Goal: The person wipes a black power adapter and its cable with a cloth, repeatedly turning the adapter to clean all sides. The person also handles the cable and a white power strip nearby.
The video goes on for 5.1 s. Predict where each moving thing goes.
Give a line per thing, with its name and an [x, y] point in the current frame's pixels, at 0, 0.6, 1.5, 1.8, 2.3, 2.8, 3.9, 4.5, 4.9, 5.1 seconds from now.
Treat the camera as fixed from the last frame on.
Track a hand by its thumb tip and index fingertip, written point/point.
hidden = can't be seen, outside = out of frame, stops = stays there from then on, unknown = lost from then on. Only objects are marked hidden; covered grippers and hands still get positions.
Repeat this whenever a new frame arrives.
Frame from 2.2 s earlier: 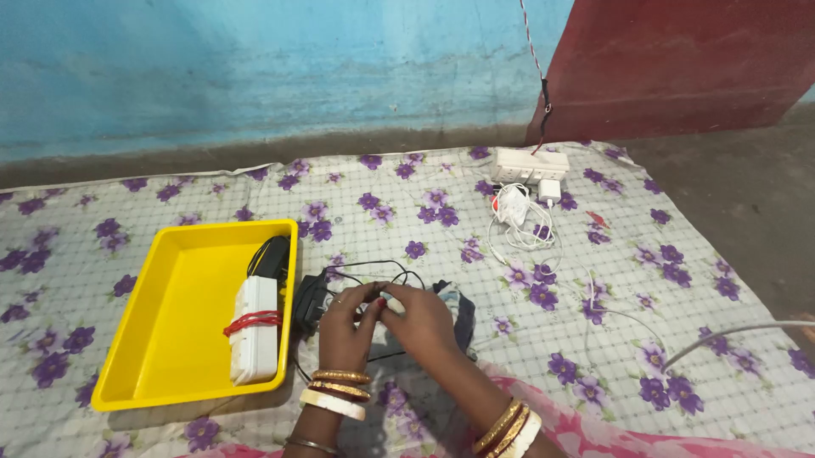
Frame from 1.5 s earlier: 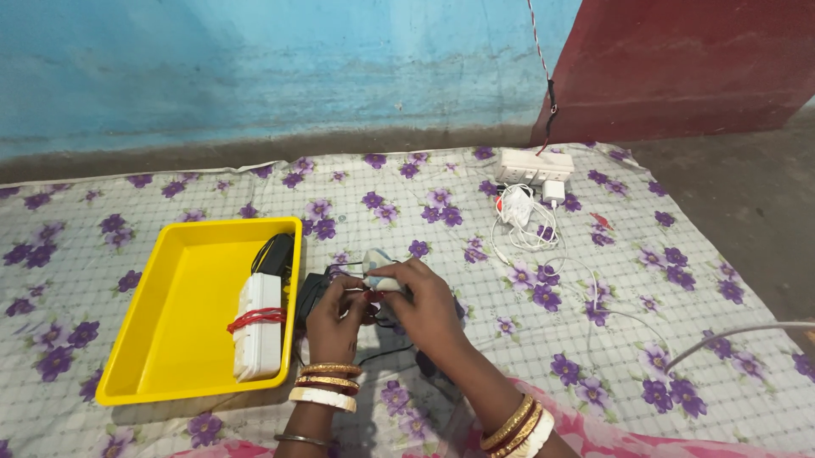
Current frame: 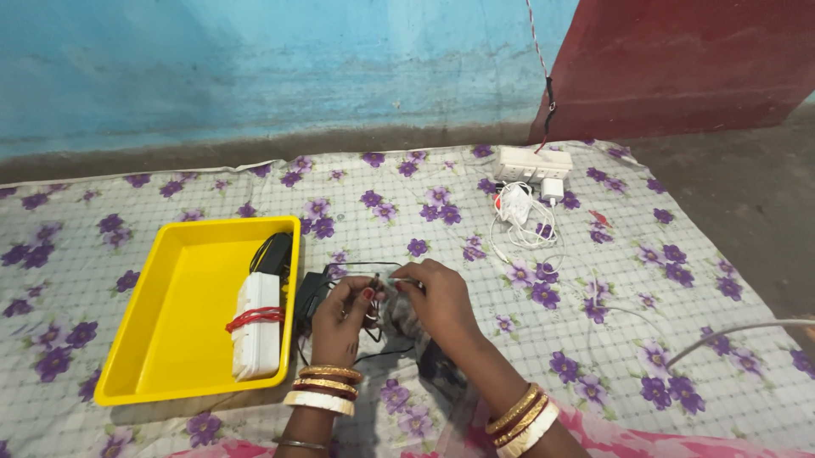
black power adapter with cable: [312, 298] [312, 288] [312, 294] [326, 289] [313, 298] [312, 290] [314, 298] [323, 291] [327, 285] [315, 297]
grey-blue patterned cloth: [410, 324] [405, 316] [395, 319] [405, 324] [441, 324] [405, 330] [452, 328] [451, 341] [451, 341] [454, 330]
left hand: [369, 291]/[374, 286] [351, 286]/[349, 277] [357, 291]/[357, 278] [339, 279]/[338, 271] [195, 291]/[190, 290] [352, 284]/[349, 275] [125, 325]/[116, 315] [312, 273]/[312, 267] [326, 274]/[327, 268] [269, 277]/[269, 273]
right hand: [399, 284]/[396, 275] [368, 298]/[366, 283] [375, 291]/[367, 266] [385, 290]/[380, 265] [450, 269]/[448, 247] [376, 295]/[375, 270] [464, 278]/[465, 268] [442, 279]/[447, 257] [435, 284]/[436, 253] [469, 299]/[488, 277]

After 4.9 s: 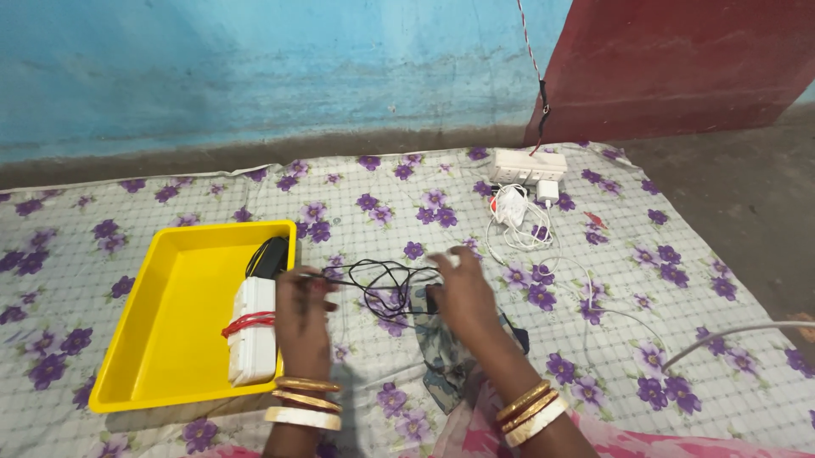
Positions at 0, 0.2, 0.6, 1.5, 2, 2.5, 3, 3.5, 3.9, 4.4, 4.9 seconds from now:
black power adapter with cable: [320, 293] [308, 304] [314, 300] [309, 305] [308, 307] [312, 295] [308, 307] [315, 293] [309, 305] stops
grey-blue patterned cloth: [446, 349] [449, 336] [446, 293] [411, 325] [398, 328] [401, 330] [455, 300] [408, 354] [425, 344] [438, 329] [433, 321]
left hand: [319, 282]/[320, 275] [262, 286]/[262, 282] [297, 286]/[295, 280] [138, 309]/[141, 311] [251, 279]/[257, 276] [339, 299]/[332, 292] [178, 293]/[192, 306] [321, 289]/[319, 293] [137, 319]/[148, 327] [175, 307]/[192, 311] [345, 288]/[349, 289]
right hand: [428, 289]/[429, 259] [463, 304]/[482, 281] [448, 248]/[450, 247] [435, 288]/[431, 262] [405, 288]/[405, 263] [407, 290]/[400, 264] [492, 244]/[510, 215] [365, 324]/[371, 303] [415, 302]/[424, 290] [429, 272]/[443, 260] [373, 337]/[367, 310]

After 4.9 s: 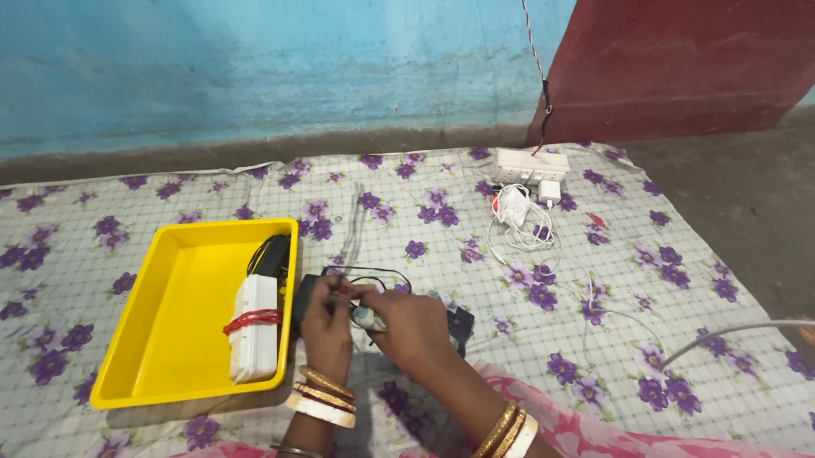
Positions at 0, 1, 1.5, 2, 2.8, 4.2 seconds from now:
grey-blue patterned cloth: [433, 318] [428, 334] [431, 340] [445, 330] [416, 304] [414, 325]
left hand: [345, 285]/[350, 286] [205, 299]/[210, 296] [199, 305]/[204, 301] [121, 324]/[107, 332] [304, 284]/[307, 279] [229, 288]/[241, 284]
right hand: [373, 334]/[367, 308] [441, 299]/[435, 257] [393, 307]/[408, 288] [459, 274]/[458, 271] [350, 302]/[357, 268] [432, 289]/[447, 275]

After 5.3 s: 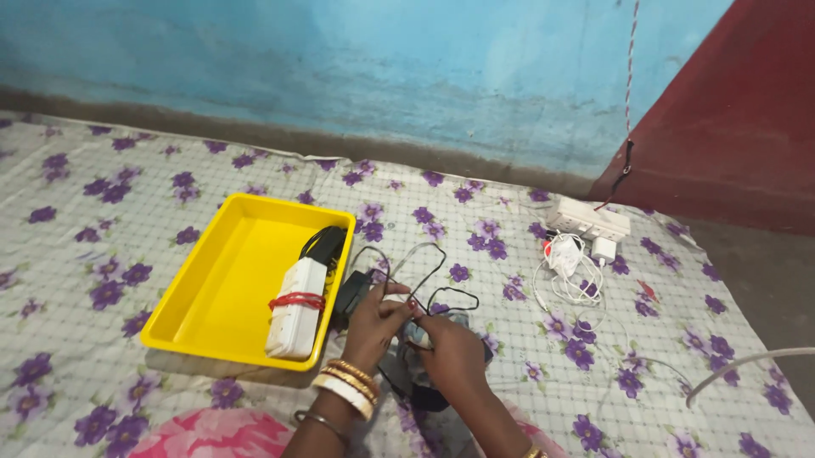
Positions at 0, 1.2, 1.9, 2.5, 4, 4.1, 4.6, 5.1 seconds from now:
black power adapter with cable: [353, 295] [347, 289] [350, 289] [350, 292] [349, 291] [356, 277] [350, 290] [345, 289]
grey-blue patterned cloth: [420, 356] [454, 344] [436, 348] [444, 355] [449, 350] [449, 356] [440, 337] [472, 338]
left hand: [412, 304]/[407, 291] [335, 255]/[334, 248] [332, 254]/[332, 246] [422, 315]/[423, 306] [325, 266]/[342, 257] [359, 271]/[365, 264] [412, 296]/[415, 295] [398, 289]/[402, 291]
right hand: [413, 344]/[416, 321] [484, 307]/[496, 293] [458, 329]/[458, 307] [437, 321]/[435, 308] [442, 376]/[448, 360] [443, 355]/[454, 334] [429, 302]/[429, 284] [502, 281]/[513, 272]

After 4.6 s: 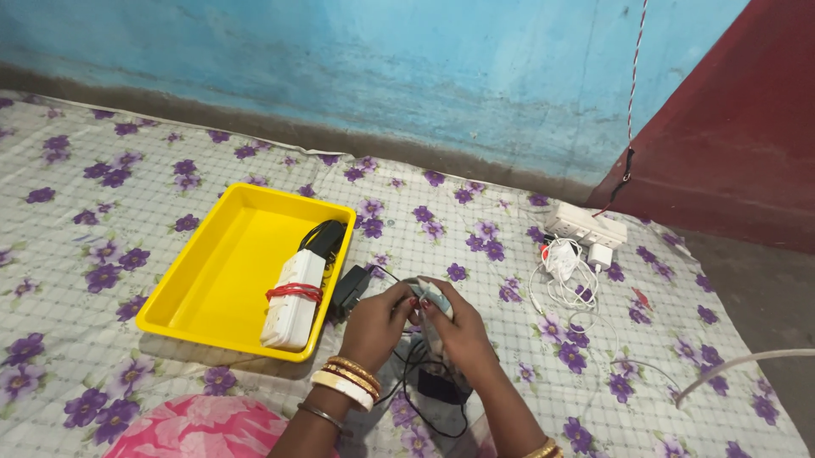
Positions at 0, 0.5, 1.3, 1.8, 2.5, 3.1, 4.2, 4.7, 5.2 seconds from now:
grey-blue patterned cloth: [438, 341] [469, 343] [445, 349] [479, 341] [477, 340] [467, 352] [478, 354] stops
left hand: [413, 299]/[416, 298] [399, 291]/[403, 293] [427, 309]/[422, 314] [397, 285]/[396, 283] [341, 262]/[351, 256] [360, 272]/[371, 269] [381, 285]/[384, 290] [349, 274]/[353, 268] [394, 316]/[384, 302]
right hand: [429, 305]/[429, 287] [502, 288]/[513, 280] [445, 298]/[446, 303] [523, 285]/[520, 282] [502, 278]/[504, 269] [475, 294]/[473, 286] [520, 286]/[526, 283] [500, 290]/[507, 286] [502, 289]/[522, 273]

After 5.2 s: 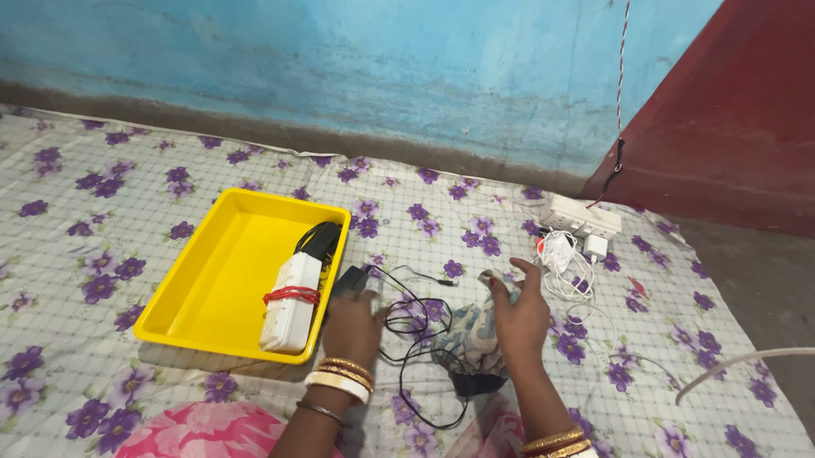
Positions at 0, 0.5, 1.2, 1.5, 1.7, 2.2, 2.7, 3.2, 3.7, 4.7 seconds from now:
black power adapter with cable: [350, 284] [358, 279] [388, 317] [388, 317] [388, 317] [388, 317] [389, 321] [386, 315] [334, 307] [327, 334]
grey-blue patterned cloth: [472, 343] [462, 340] [459, 343] [461, 338] [461, 339] [458, 340] [459, 348] [460, 346] [476, 348] [495, 366]
yellow plastic tray: [250, 275] [250, 275] [250, 275] [250, 275] [244, 271] [267, 244] [275, 245] stops
left hand: [389, 312]/[379, 299] [346, 294]/[342, 281] [337, 311]/[351, 324] [298, 330]/[323, 315] [288, 326]/[305, 312] [315, 290]/[329, 281] [382, 294]/[375, 286] [402, 322]/[376, 292] [350, 289]/[328, 279] [359, 308]/[335, 290]
right hand: [495, 282]/[516, 264] [460, 287]/[479, 267] [448, 298]/[466, 272] [449, 297]/[466, 272] [449, 298]/[466, 274] [442, 307]/[459, 280] [447, 303]/[464, 277] [454, 298]/[475, 276] [486, 291]/[500, 290] [513, 295]/[522, 291]

